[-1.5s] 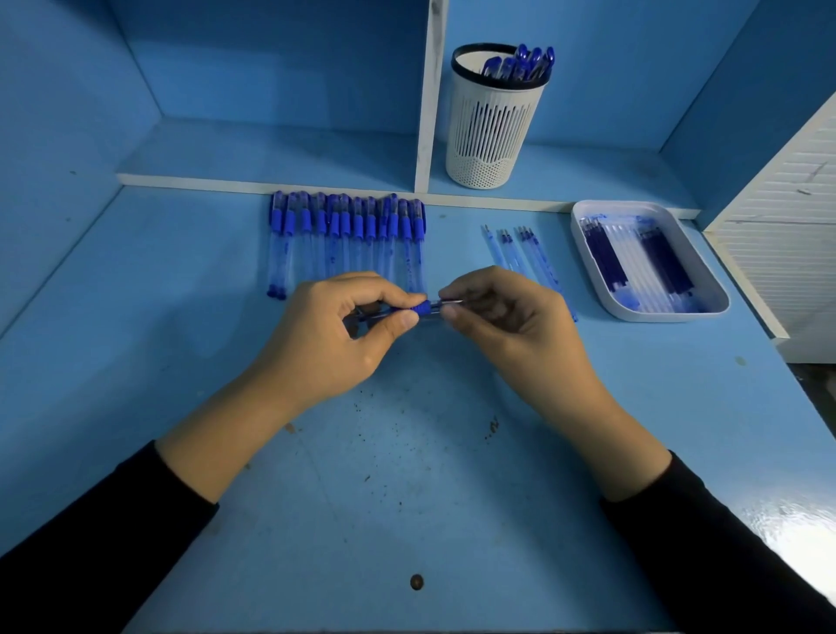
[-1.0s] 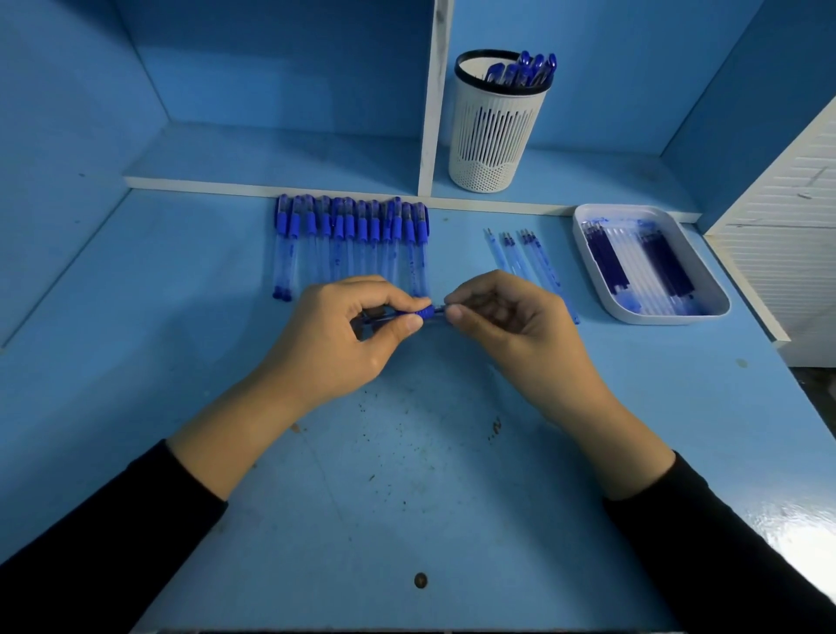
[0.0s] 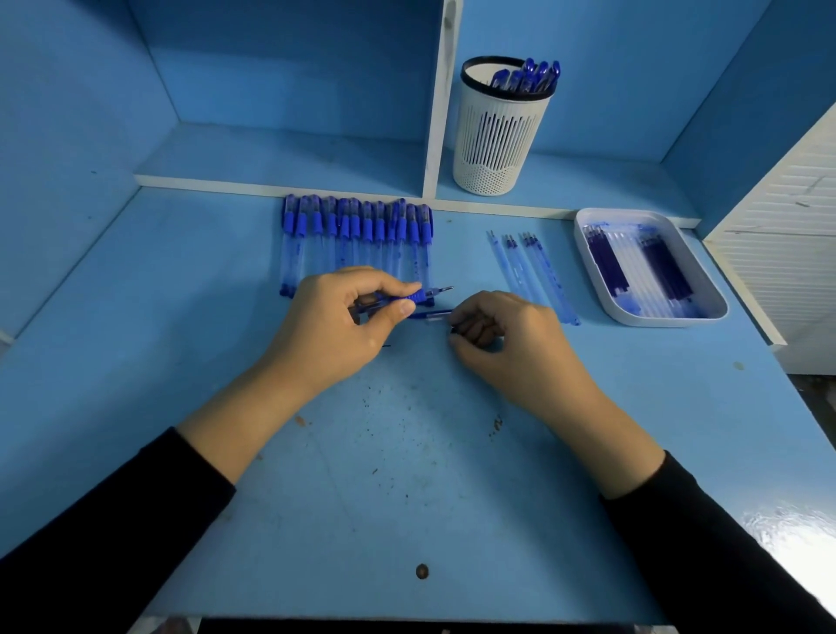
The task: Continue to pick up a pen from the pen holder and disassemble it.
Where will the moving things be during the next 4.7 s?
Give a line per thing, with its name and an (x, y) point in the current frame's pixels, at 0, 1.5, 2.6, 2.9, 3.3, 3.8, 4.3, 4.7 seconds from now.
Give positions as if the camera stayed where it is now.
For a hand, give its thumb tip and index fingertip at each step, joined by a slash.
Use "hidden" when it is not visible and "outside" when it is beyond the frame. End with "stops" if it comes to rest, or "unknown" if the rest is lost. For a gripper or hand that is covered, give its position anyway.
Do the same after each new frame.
blue gel pen: (396, 301) (412, 283) (444, 257) (448, 263) stops
nearly empty ink refill: (440, 290) (561, 201) hidden hidden hidden hidden hidden hidden
full dark blue ink refill: hidden hidden hidden hidden hidden (624, 269) (552, 223) (546, 226)
left hand: (408, 303)/(414, 293) (427, 281)/(438, 258) (457, 257)/(468, 231) (463, 261)/(472, 236) stops
right hand: (459, 338)/(452, 326) (567, 200)/(579, 174) (603, 230)/(598, 224) (626, 270)/(610, 258) (639, 274)/(620, 265) (651, 270)/(626, 267) (546, 224)/(557, 216) (545, 225)/(559, 218)

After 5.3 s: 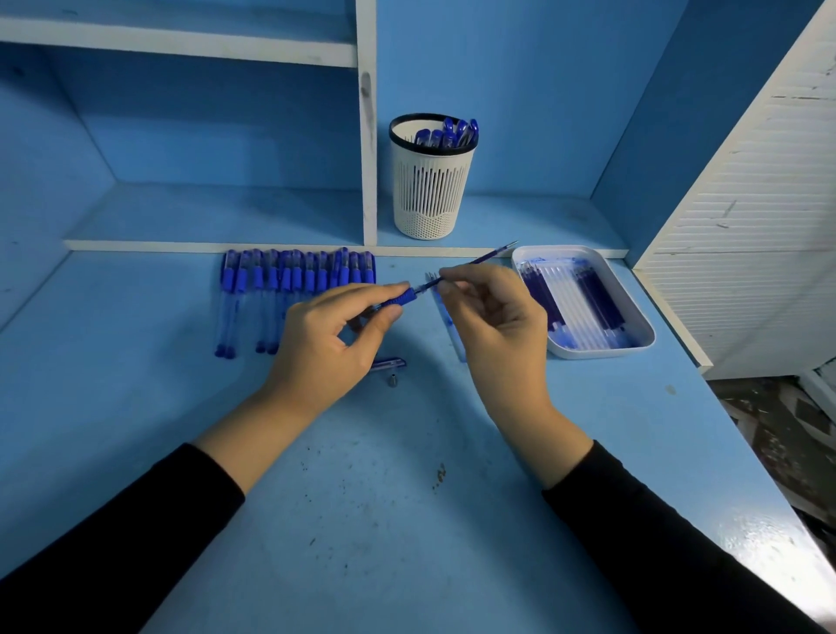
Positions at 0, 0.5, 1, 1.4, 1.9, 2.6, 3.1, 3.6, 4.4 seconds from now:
blue gel pen: (379, 309) (377, 307) (366, 320) (336, 331) (313, 351) (330, 365) stops
small metal pen tip cone: (392, 380) (392, 380) (392, 380) (392, 380) (389, 371) (385, 358) (388, 351) (386, 357) (394, 357)
full dark blue ink refill: (464, 267) (445, 276) (419, 297) (393, 310) (372, 335) hidden hidden hidden hidden
left hand: (392, 305)/(397, 281) (390, 305)/(394, 282) (383, 317)/(388, 291) (354, 329)/(362, 302) (332, 352)/(342, 325) (350, 363)/(363, 340) (351, 360)/(363, 336) (351, 364)/(361, 340) (355, 366)/(357, 345)
right hand: (447, 290)/(444, 278) (458, 277)/(466, 263) (439, 294)/(442, 286) (428, 323)/(427, 308) (403, 369)/(398, 365) (390, 358)/(390, 358) (392, 364)/(391, 347) (393, 356)/(394, 357) (384, 367)/(391, 347)

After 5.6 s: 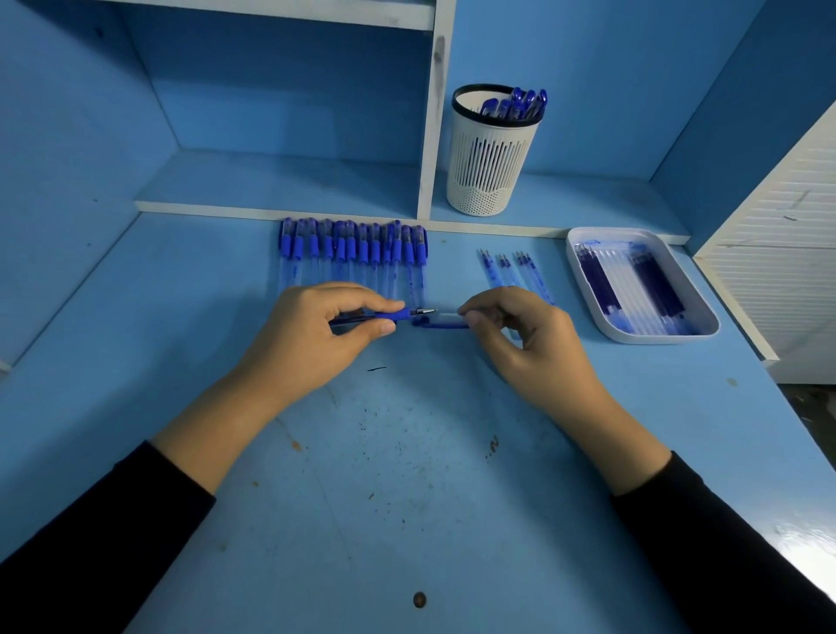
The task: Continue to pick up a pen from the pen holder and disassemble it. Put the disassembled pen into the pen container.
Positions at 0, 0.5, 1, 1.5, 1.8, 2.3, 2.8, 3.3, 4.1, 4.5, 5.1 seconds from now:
blue gel pen: (370, 316) (381, 325) (392, 309) (532, 214) (630, 6) (527, 104) (537, 104) stops
blue pen cap: (444, 320) (433, 325) (446, 307) (596, 203) outside hidden hidden hidden hidden hidden hidden
blue gel pen: (421, 267) (421, 267) (421, 267) (421, 267) (421, 267) (421, 267) (421, 267) (428, 273) (437, 281) (420, 288) (431, 314)
blue pen cap: hidden hidden hidden hidden hidden hidden hidden hidden (418, 220) (413, 220) (460, 292)
left hand: (390, 324)/(401, 301) (403, 330)/(410, 312) (415, 315)/(418, 290) (409, 267)/(410, 224) (400, 259)/(389, 225) (405, 262)/(393, 228) (393, 264)/(385, 234) (380, 289)/(383, 254) (405, 266)/(408, 237) (414, 268)/(409, 230) (426, 327)/(435, 302)
right hand: (472, 318)/(462, 317) (456, 323)/(448, 316) (466, 305)/(458, 292) (605, 213)/(624, 183) outside (533, 81)/(525, 80) (459, 251)/(453, 242) (431, 288)/(420, 274) (450, 309)/(447, 280) (429, 330)/(431, 297) (459, 298)/(464, 276)

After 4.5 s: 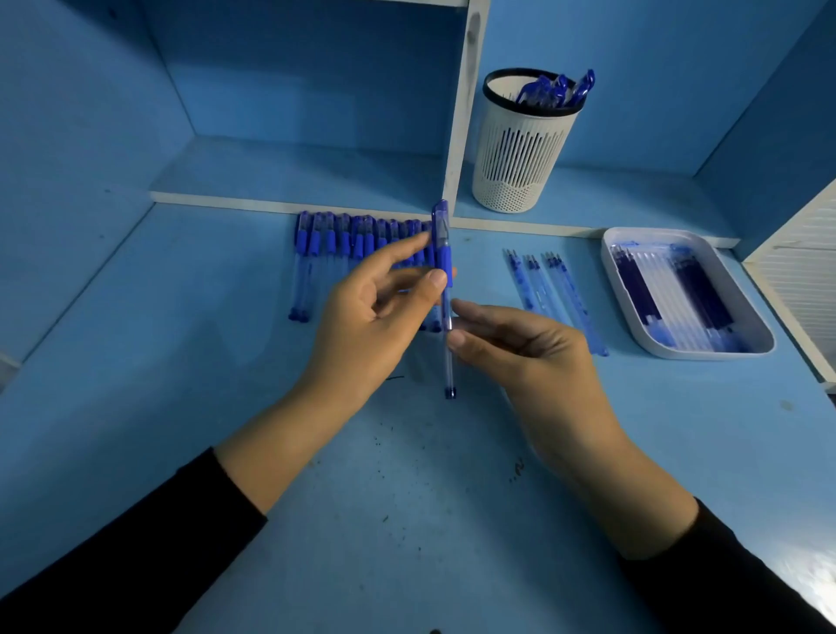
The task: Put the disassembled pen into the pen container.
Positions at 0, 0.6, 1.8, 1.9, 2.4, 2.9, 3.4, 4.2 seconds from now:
blue gel pen: (445, 299) (456, 329) (434, 347) (431, 347) (418, 322) (398, 320) (407, 335) (408, 335)
blue pen cap: (440, 224) (489, 304) (470, 315) (480, 303) (489, 300) (446, 352) stops
small metal pen tip cone: hidden hidden hidden hidden (469, 288) (449, 306) (463, 327) (462, 329)
left hand: (437, 273)/(433, 231) (449, 338)/(459, 312) (437, 351)/(467, 315) (436, 349)/(471, 301) (432, 325)/(451, 289) (411, 315)/(425, 294) (431, 331)/(440, 312) (425, 334)/(434, 315)
right hand: (452, 341)/(456, 305) (487, 308)/(493, 284) (480, 310)/(489, 305) (490, 299)/(497, 294) (511, 301)/(511, 288) (471, 340)/(470, 324) (455, 336)/(463, 318) (458, 335)/(465, 323)

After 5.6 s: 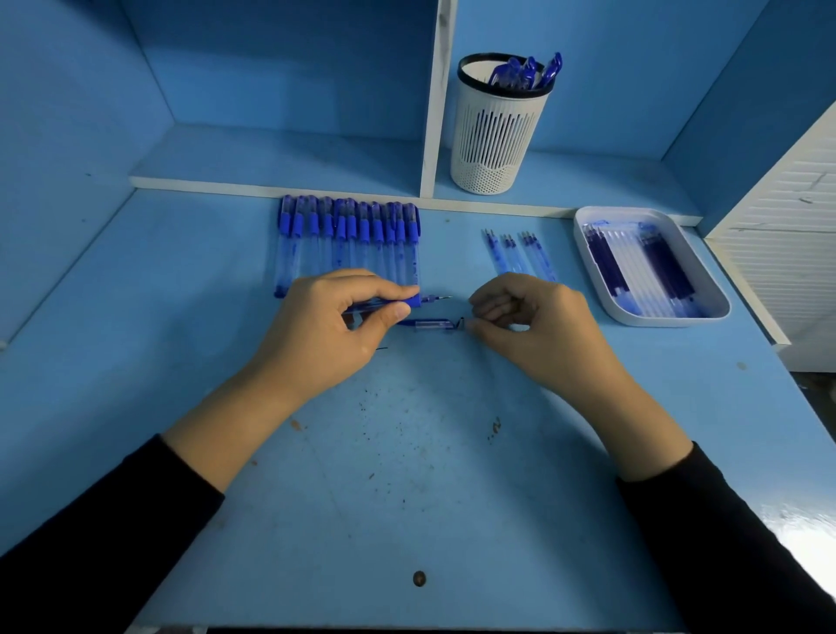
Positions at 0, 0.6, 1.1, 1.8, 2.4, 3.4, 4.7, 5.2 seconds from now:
blue gel pen: (385, 306) (393, 300) (419, 295) (415, 235) (434, 241) (451, 253) (445, 249) (440, 246)
nearly empty ink refill: (435, 298) (481, 265) (498, 253) (506, 267) (513, 268) (510, 270) hidden hidden
full dark blue ink refill: hidden hidden hidden hidden hidden (623, 269) (543, 229) (536, 214)
left hand: (404, 304)/(411, 287) (408, 295)/(416, 274) (433, 290)/(439, 267) (427, 228)/(436, 211) (448, 236)/(456, 215) (468, 252)/(470, 230) (460, 249)/(466, 225) (452, 244)/(458, 219)
right hand: (472, 323)/(473, 306) (538, 245)/(542, 241) (534, 240)/(538, 218) (492, 242)/(486, 228) (506, 231)/(502, 226) (640, 270)/(621, 264) (558, 229)/(568, 219) (534, 229)/(530, 215)

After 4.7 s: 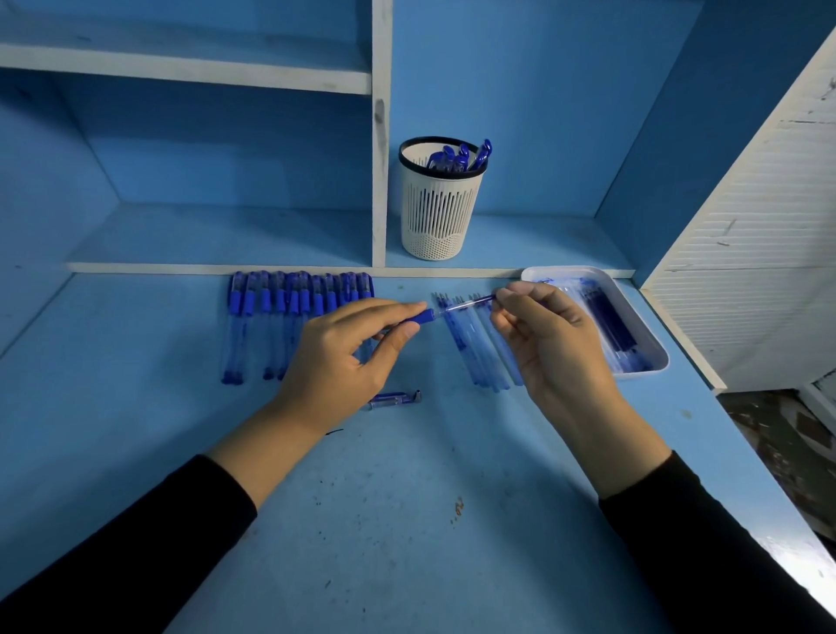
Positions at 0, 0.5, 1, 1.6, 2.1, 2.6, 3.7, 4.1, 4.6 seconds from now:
blue gel pen: (396, 325) (391, 322) (368, 339) (329, 370) (333, 381) (346, 387) (345, 386) (349, 391) (320, 373)
small metal pen tip cone: (417, 395) (417, 395) (417, 395) (417, 395) (417, 364) (398, 379) (402, 376) (393, 384) (373, 359)
full dark blue ink refill: (489, 299) (478, 291) (434, 316) (387, 353) (393, 368) hidden hidden hidden hidden
left hand: (410, 324)/(414, 300) (403, 319)/(407, 295) (381, 335)/(386, 311) (345, 369)/(350, 344) (354, 381)/(360, 357) (362, 389)/(369, 365) (363, 386)/(365, 364) (358, 388)/(365, 370) (337, 372)/(346, 349)
right hand: (502, 298)/(511, 290) (479, 304)/(472, 292) (453, 320)/(452, 307) (422, 387)/(423, 370) (426, 373)/(424, 364) (400, 374)/(406, 388) (400, 386)/(400, 358) (399, 387)/(397, 384) (396, 413)/(383, 398)

